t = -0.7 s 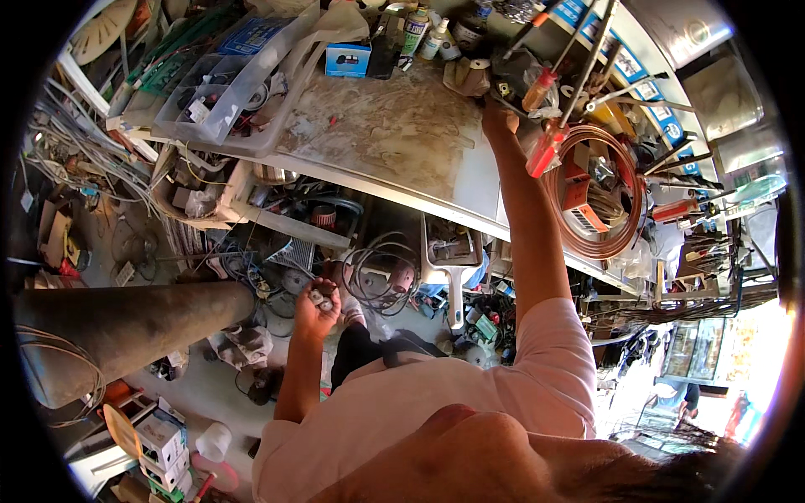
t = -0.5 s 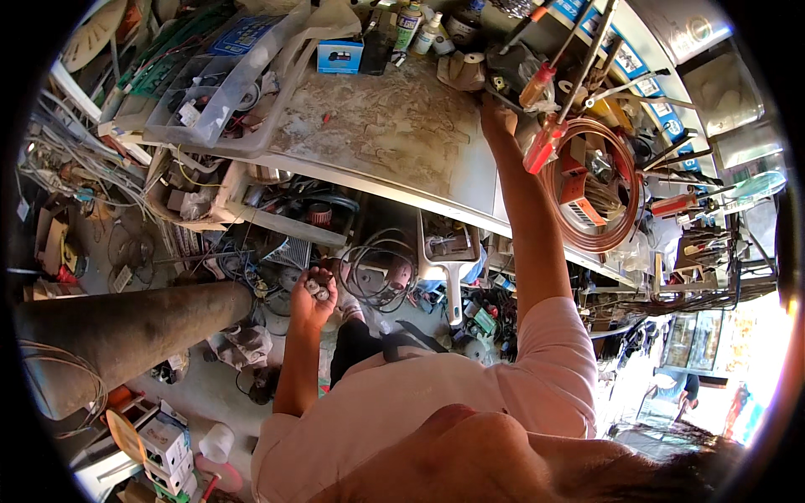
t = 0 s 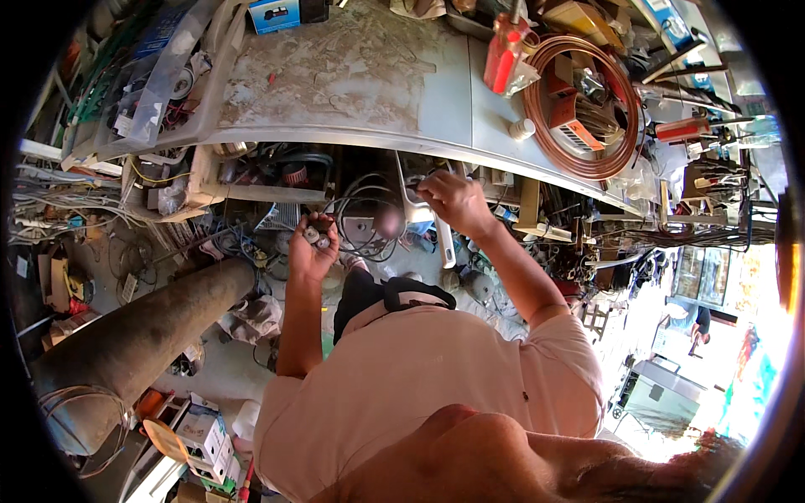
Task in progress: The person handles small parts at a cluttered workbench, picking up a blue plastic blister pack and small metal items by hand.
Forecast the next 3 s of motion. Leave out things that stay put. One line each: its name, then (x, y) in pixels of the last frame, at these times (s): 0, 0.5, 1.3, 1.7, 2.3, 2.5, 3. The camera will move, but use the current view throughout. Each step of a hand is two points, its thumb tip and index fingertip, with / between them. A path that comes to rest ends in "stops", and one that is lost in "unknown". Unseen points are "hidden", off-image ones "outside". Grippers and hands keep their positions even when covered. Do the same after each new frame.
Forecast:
bunch of small round metal parts: (316, 235) (333, 242) (345, 233) (347, 236) (387, 235) (384, 236) (379, 232)
left hand: (303, 216)/(312, 216) (319, 221)/(327, 224) (334, 212)/(343, 216) (336, 212)/(353, 209) (376, 211)/(398, 208) (370, 212)/(391, 213) (371, 206)/(384, 214)
right hand: (428, 188)/(429, 185) (431, 192)/(430, 175) (417, 154)/(432, 138) (441, 173)/(448, 168) (407, 224)/(407, 214) (402, 231)/(399, 220) (473, 249)/(472, 242)

